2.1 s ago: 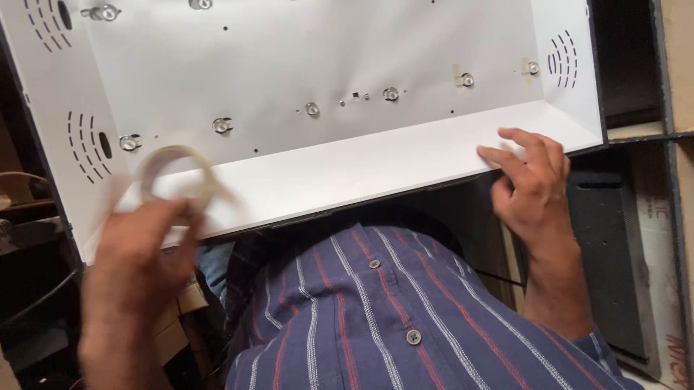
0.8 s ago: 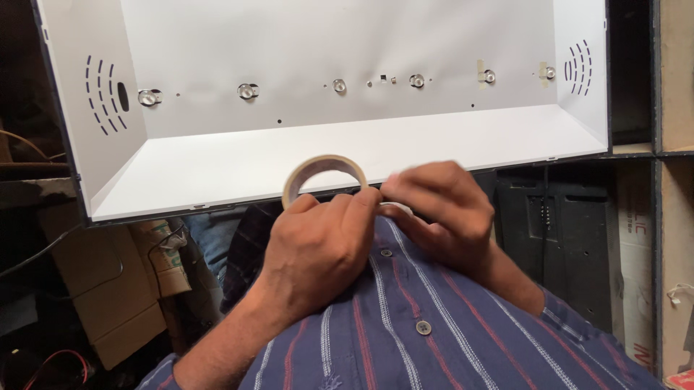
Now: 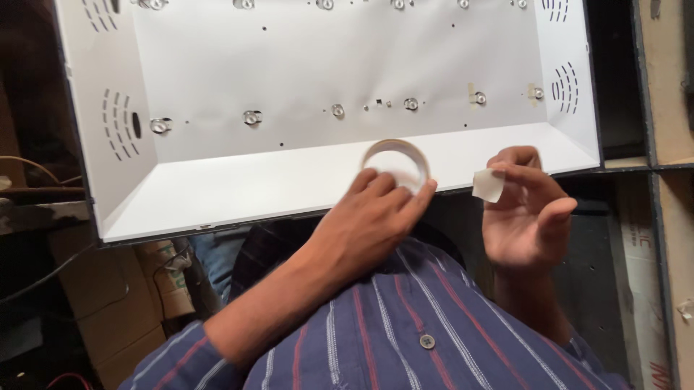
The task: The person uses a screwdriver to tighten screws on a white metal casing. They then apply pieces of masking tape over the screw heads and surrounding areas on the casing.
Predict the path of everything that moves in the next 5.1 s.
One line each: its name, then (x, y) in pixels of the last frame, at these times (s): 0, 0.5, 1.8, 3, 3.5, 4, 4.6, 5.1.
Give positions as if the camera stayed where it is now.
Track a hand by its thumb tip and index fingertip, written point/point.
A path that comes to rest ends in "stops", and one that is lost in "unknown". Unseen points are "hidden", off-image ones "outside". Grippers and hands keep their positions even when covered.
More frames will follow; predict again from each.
roll of masking tape: (395, 171) (401, 156) stops
small strip of masking tape: (488, 185) (424, 202) (320, 203) (189, 89) (160, 135) (160, 144) (140, 119) (124, 77)
small strip of masking tape: hidden hidden (200, 176) hidden (117, 213) (163, 209) (163, 198) (153, 162)
left hand: (400, 212)/(430, 177) (415, 199)/(416, 195) (173, 180)/(178, 167) (99, 201)/(70, 175) (137, 233)/(99, 208) (167, 216)/(161, 201) (156, 209)/(75, 163) (112, 199)/(41, 161)
right hand: (571, 210)/(497, 176) (500, 214)/(430, 184) (343, 209)/(337, 189) (221, 160)/(202, 84) (199, 181)/(174, 122) (196, 207)/(170, 134) (188, 190)/(142, 110) (176, 151)/(131, 66)

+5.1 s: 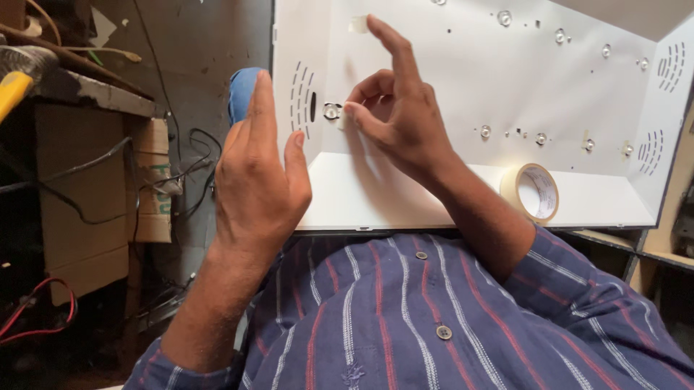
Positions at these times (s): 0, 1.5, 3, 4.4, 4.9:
small strip of masking tape: (358, 24) (345, 13) (467, 196) (495, 243) (534, 159)
small strip of masking tape: hidden hidden hidden (454, 196) (455, 175)
left hand: (297, 138)/(256, 75) (262, 132)/(246, 76) (468, 197)/(463, 176) (460, 179)/(457, 179) (456, 173)/(453, 163)
right hand: (352, 111)/(378, 20) (332, 103)/(364, 22) (479, 197)/(474, 182) (499, 254)/(500, 233) (518, 201)/(544, 170)

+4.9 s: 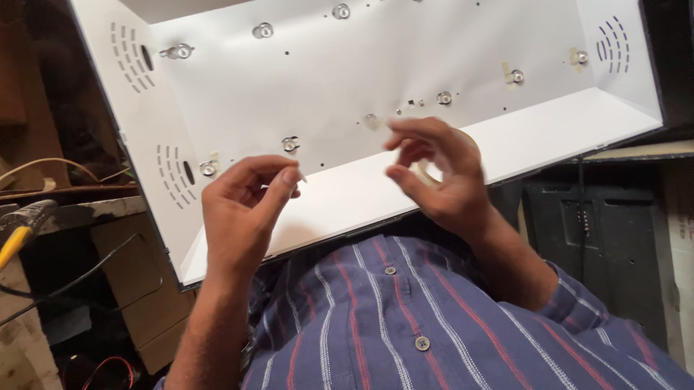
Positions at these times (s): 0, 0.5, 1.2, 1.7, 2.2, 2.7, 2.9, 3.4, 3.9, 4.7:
small strip of masking tape: (375, 126) (318, 182) (305, 170) (263, 81) (246, 77) (243, 75) (244, 74) (235, 61) (240, 53) (279, 76)
small strip of masking tape: (303, 177) (318, 189) (340, 207) (314, 142) (300, 139) stops
left hand: (296, 175)/(299, 165) (329, 237)/(338, 198) (315, 219)/(327, 194) (311, 204)/(287, 154) (308, 211)/(282, 163) (310, 212)/(284, 164) (308, 211)/(283, 163) (309, 211)/(284, 163) (311, 210)/(285, 161) (300, 207)/(281, 163)
right hand: (385, 176)/(391, 133) (342, 196)/(331, 180) (336, 206)/(323, 165) (306, 137)/(275, 70) (294, 127)/(256, 65) (291, 124)/(252, 63) (294, 126)/(253, 63) (289, 134)/(243, 59) (292, 145)/(245, 51) (303, 90)/(291, 57)

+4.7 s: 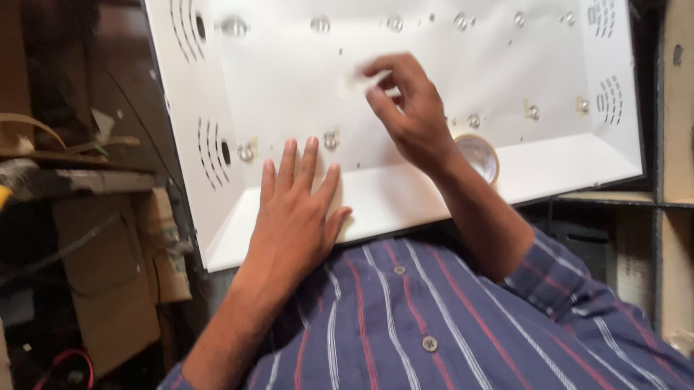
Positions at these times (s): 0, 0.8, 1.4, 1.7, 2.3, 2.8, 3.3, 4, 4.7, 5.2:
roll of masking tape: (473, 163) (473, 163) (473, 163) (473, 163) (473, 163) (473, 163) (473, 163) (473, 163) (473, 163) (473, 194)
small strip of masking tape: (349, 80) (402, 133) (352, 50) (354, 49) (352, 46) (345, 47) (337, 47) (334, 41) (399, 49) (399, 49)
left hand: (345, 206)/(333, 161) (352, 107)/(346, 103) (319, 32)/(315, 35) (323, 33)/(318, 32) (323, 27)/(317, 28) (313, 39)/(311, 33) (315, 41)/(290, 34) (312, 25)/(293, 28) (396, 133)/(424, 104) (479, 230)/(484, 218)
right hand: (368, 97)/(365, 66) (497, 138)/(507, 95) (428, 144)/(425, 108) (354, 121)/(341, 63) (355, 117)/(342, 64) (510, 100)/(532, 53) (554, 133)/(568, 112) (557, 139)/(568, 120) (539, 178)/(551, 160) (484, 237)/(518, 192)

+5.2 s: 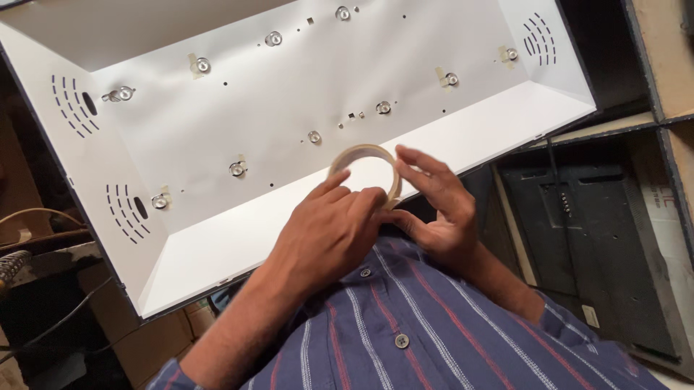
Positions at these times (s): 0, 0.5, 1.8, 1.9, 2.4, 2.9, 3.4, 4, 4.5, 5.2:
roll of masking tape: (364, 178) (356, 187) (286, 200) stops
small strip of masking tape: hidden hidden (407, 163) (401, 170) (368, 210) (374, 227) (369, 227) (364, 222) (412, 168) (452, 111)
small strip of masking tape: hidden hidden hidden hidden hidden hidden hidden hidden (313, 159) (269, 40)
left hand: (374, 215)/(376, 201) (369, 228)/(377, 185) (329, 207)/(337, 161) (333, 210)/(333, 171) (360, 211)/(354, 208) (363, 223)/(358, 219) (360, 214)/(362, 219) (346, 208)/(349, 213) (290, 145)/(293, 144) (255, 33)/(249, 34)
right hand: (383, 220)/(399, 165) (397, 197)/(406, 191) (470, 179)/(414, 158) (494, 163)/(407, 161) (423, 199)/(387, 173) (372, 224)/(376, 211) (375, 233)/(376, 211) (408, 268)/(375, 228) (454, 217)/(432, 171) (455, 145)/(466, 112)

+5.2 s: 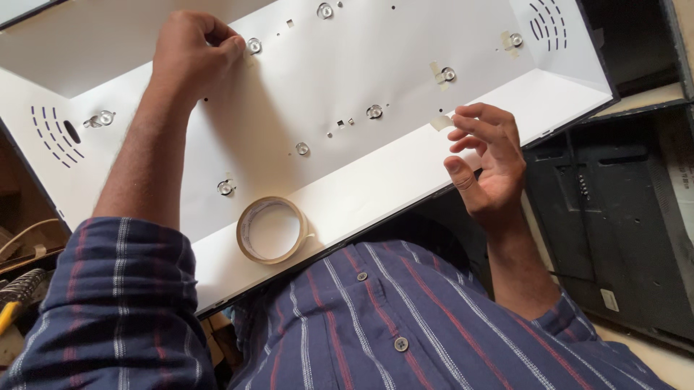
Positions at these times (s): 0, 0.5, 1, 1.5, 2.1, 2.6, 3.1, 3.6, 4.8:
small strip of masking tape: (440, 122) (440, 125) (439, 125) (436, 127) (432, 133) (419, 161) (431, 160) (418, 173) (398, 216)
small strip of masking tape: (247, 53) (247, 53) (248, 55) (247, 53) (246, 50) (259, 54) (274, 58) stops
left hand: (236, 42)/(231, 43) (238, 48)/(237, 48) (246, 55)/(238, 49) (237, 41)/(233, 36) (246, 46)/(203, 10) (302, 24)/outside (215, 33)/outside (417, 183)/(411, 162) (393, 211)/(390, 212)
right hand: (444, 159)/(455, 123) (445, 158)/(454, 124) (443, 157)/(453, 125) (441, 157)/(449, 126) (434, 163)/(444, 130) (425, 195)/(430, 159) (445, 178)/(439, 153) (475, 188)/(425, 164) (400, 216)/(407, 211)

